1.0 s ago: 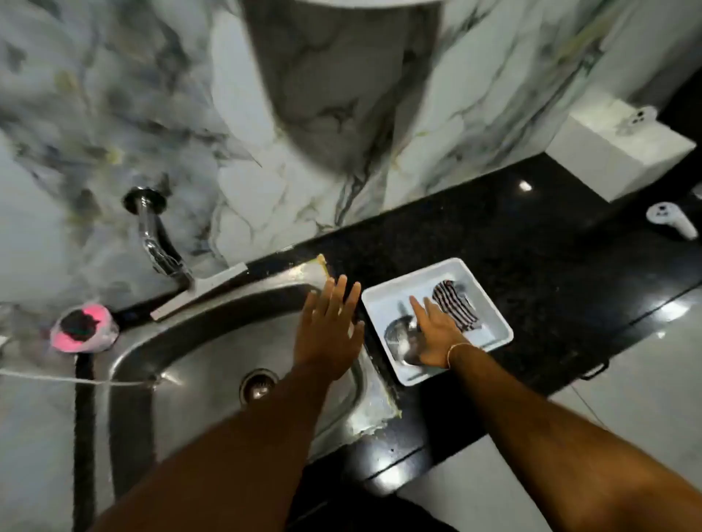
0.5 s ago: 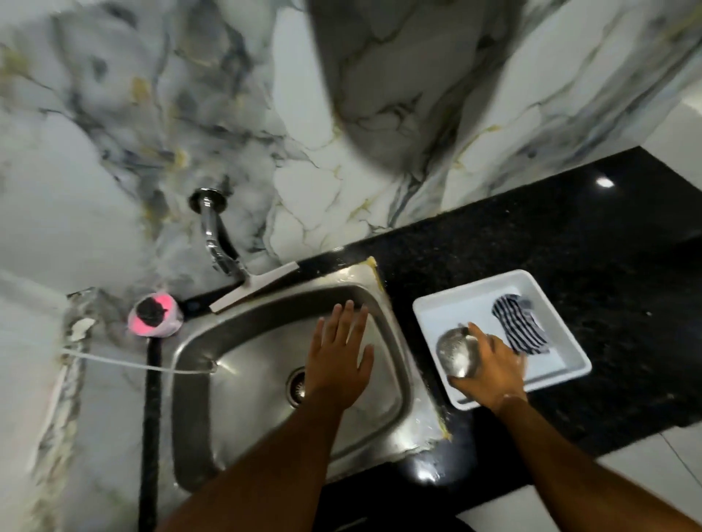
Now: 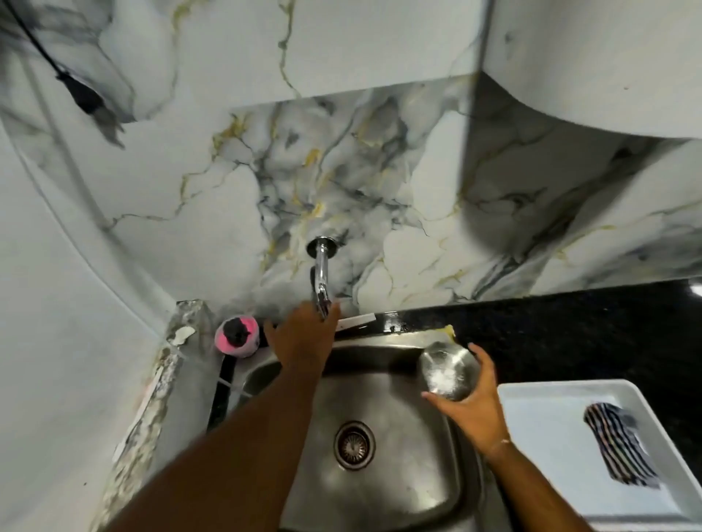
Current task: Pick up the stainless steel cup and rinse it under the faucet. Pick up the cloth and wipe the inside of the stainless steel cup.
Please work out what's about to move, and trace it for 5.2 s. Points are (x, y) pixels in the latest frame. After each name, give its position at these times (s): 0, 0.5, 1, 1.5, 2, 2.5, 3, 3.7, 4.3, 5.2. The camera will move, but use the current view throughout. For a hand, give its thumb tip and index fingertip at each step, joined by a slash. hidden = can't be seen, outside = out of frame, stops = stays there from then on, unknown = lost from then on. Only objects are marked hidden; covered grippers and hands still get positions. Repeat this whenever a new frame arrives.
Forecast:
stainless steel cup: (449, 371) (332, 340) (326, 345) (337, 350) (332, 344) (336, 347) (343, 409) (365, 402) (368, 383) (476, 413)
black and white striped cloth: (621, 443) (621, 443) (621, 443) (621, 443) (621, 443) (621, 443) (621, 443) (621, 443) (621, 443) (605, 421)
left hand: (336, 303)/(315, 321) (337, 309)/(322, 315) (338, 307)/(325, 307) (336, 306)/(334, 309) (336, 305)/(331, 312) (345, 299)/(324, 305) (343, 298)/(323, 308) (343, 299)/(324, 312) (340, 356)/(377, 367) (472, 380)/(492, 396)
right hand: (419, 398)/(464, 346) (314, 369)/(344, 319) (312, 375)/(336, 326) (325, 381)/(352, 332) (317, 372)/(346, 326) (319, 375)/(349, 327) (327, 380)/(354, 414) (358, 373)/(368, 396) (351, 411)/(381, 360) (602, 427)/(619, 424)

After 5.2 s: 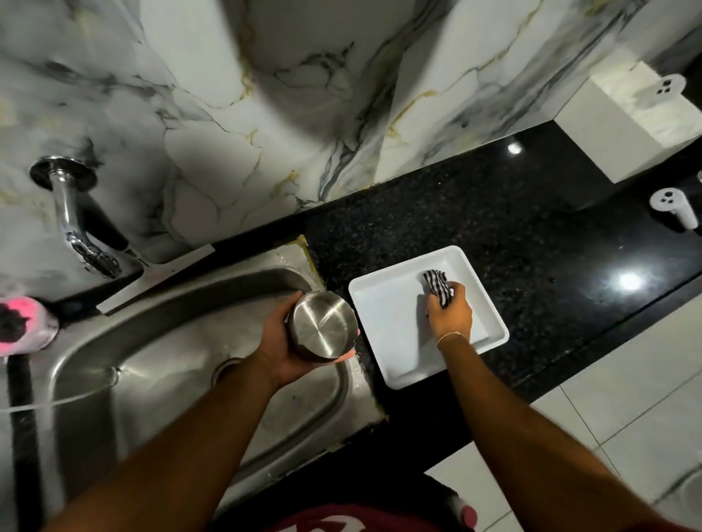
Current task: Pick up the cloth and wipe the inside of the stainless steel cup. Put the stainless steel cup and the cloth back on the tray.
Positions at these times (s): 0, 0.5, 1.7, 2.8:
stainless steel cup: (322, 326) (287, 329) (207, 354) (401, 319)
black and white striped cloth: (439, 287) (299, 316) (255, 323) (435, 284)
left hand: (313, 295)/(339, 301) (275, 291)/(308, 303) (204, 302)/(220, 318) (380, 297)/(384, 291)
right hand: (432, 297)/(445, 289) (283, 325)/(289, 300) (231, 332)/(234, 332) (441, 311)/(447, 273)

